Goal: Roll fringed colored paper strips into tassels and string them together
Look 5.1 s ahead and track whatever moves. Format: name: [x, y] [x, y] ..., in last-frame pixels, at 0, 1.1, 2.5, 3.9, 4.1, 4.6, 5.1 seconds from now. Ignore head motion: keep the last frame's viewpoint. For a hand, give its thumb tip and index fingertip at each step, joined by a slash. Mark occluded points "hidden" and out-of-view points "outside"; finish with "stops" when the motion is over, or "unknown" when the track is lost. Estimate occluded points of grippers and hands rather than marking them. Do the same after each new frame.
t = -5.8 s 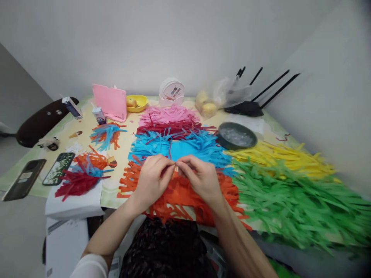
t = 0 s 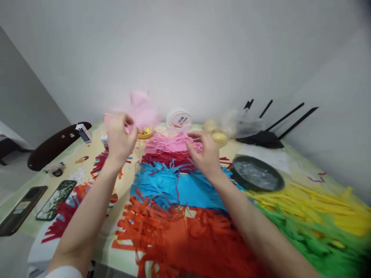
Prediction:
pink fringed paper tassel: [137, 110] [197, 231] [192, 233] [201, 239] [200, 232] [201, 233] [202, 237]
left hand: [132, 125]/[132, 125] [168, 213]/[180, 213] [182, 231]/[172, 228] [189, 235]/[175, 241] [183, 224]/[183, 223] [181, 223]/[166, 227] [175, 227]/[178, 233]
right hand: [185, 142]/[185, 136] [226, 229]/[210, 222] [201, 240]/[228, 253] [213, 243]/[225, 252] [216, 234]/[213, 231] [220, 235]/[223, 242] [230, 250]/[229, 258]

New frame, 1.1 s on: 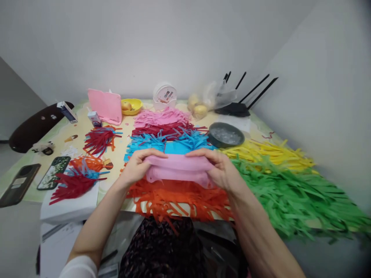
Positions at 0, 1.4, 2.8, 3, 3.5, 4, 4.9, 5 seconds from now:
left hand: [156, 160]/[165, 159] [166, 169]/[159, 171] [171, 171]/[162, 179] [167, 164]/[167, 167] [165, 165]/[155, 170] [161, 166]/[164, 171] [165, 168]/[160, 171] [165, 167]/[161, 171]
right hand: [196, 163]/[186, 160] [180, 172]/[197, 177] [187, 171]/[196, 176] [190, 166]/[189, 167] [193, 166]/[195, 171] [197, 171]/[197, 176] [189, 169]/[189, 171] [190, 169]/[190, 171]

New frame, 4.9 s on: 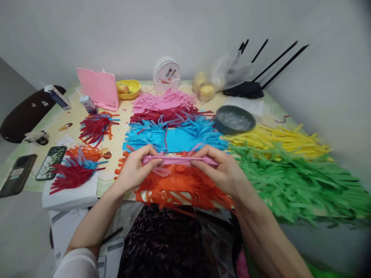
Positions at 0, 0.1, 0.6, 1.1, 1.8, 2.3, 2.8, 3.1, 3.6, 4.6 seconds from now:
pink fringed paper tassel: [177, 161] [177, 161] [176, 162] [175, 161] [175, 165] [181, 158] [173, 162] [173, 162] [175, 163] [164, 169]
left hand: [164, 159]/[159, 162] [164, 159]/[159, 163] [159, 163]/[164, 168] [162, 162]/[158, 162] [165, 166]/[170, 163] [162, 159]/[161, 166] [167, 163]/[166, 168] [166, 162]/[168, 167] [158, 166]/[169, 170] [161, 168]/[169, 160]
right hand: [191, 160]/[191, 162] [193, 160]/[192, 162] [197, 161]/[192, 166] [190, 162]/[189, 163] [190, 165]/[180, 168] [204, 162]/[200, 145] [179, 166]/[176, 166] [182, 160]/[182, 168] [188, 165]/[184, 170] [165, 173]/[168, 178]

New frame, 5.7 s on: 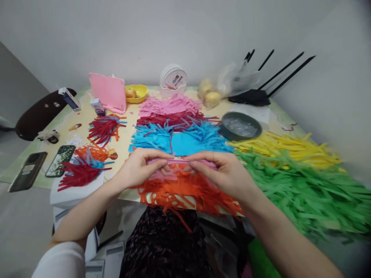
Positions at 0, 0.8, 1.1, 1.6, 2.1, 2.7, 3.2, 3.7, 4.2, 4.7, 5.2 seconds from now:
pink fringed paper tassel: [178, 162] [177, 174] [176, 163] [178, 157] [181, 135] [158, 143] [160, 142] [163, 144] [167, 149] stops
left hand: [170, 163]/[176, 163] [172, 176]/[177, 176] [166, 168]/[176, 168] [170, 151]/[174, 151] [165, 123]/[168, 124] [157, 123]/[156, 126] [171, 134]/[170, 136] [174, 140]/[175, 142] [177, 137]/[172, 139] [178, 138]/[175, 141] [177, 139]/[174, 143]
right hand: [189, 162]/[182, 163] [195, 179]/[179, 187] [184, 173]/[174, 166] [171, 157]/[167, 155] [200, 122]/[198, 120] [232, 112]/[233, 119] [178, 137]/[176, 133] [175, 137]/[176, 138] [175, 137]/[176, 138] [177, 138]/[179, 141] [177, 139]/[179, 140]

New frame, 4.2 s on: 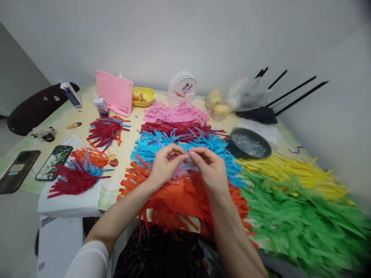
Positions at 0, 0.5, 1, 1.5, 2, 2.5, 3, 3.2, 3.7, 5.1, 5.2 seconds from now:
pink fringed paper tassel: [180, 168] [182, 170] [180, 170] [179, 171] [168, 163] [100, 132] [104, 131] stops
pink fringed paper sheet: hidden hidden hidden hidden hidden hidden hidden hidden [184, 110] [159, 59] [140, 40]
left hand: [192, 155]/[184, 155] [193, 156]/[187, 158] [192, 157]/[186, 160] [194, 159]/[191, 158] [174, 143]/[175, 147] [117, 128]/[119, 130] [157, 114]/[158, 116] [181, 117]/[182, 119] [182, 120]/[179, 118] [133, 34]/[134, 35] [119, 31]/[121, 32]
right hand: [188, 154]/[188, 154] [191, 155]/[191, 158] [191, 156]/[191, 157] [192, 155]/[191, 157] [198, 146]/[197, 145] [197, 134]/[193, 135] [189, 114]/[188, 115] [186, 121]/[187, 117] [189, 114]/[188, 117] unknown

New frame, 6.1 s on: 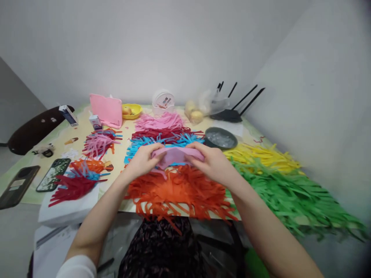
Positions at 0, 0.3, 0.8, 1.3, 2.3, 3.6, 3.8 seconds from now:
pink fringed paper sheet: [176, 157] [181, 161] [183, 168] [180, 171] [179, 182] [178, 172] [178, 170]
left hand: [164, 153]/[164, 158] [163, 153]/[168, 150] [167, 171]/[173, 159] [175, 165]/[167, 169] [172, 177]/[156, 179] [165, 169]/[167, 173] [164, 168]/[164, 175]
right hand: [189, 157]/[185, 156] [197, 156]/[190, 155] [201, 165]/[190, 166] [179, 167]/[184, 168] [182, 179]/[193, 182] [193, 173]/[189, 175] [195, 174]/[192, 178]

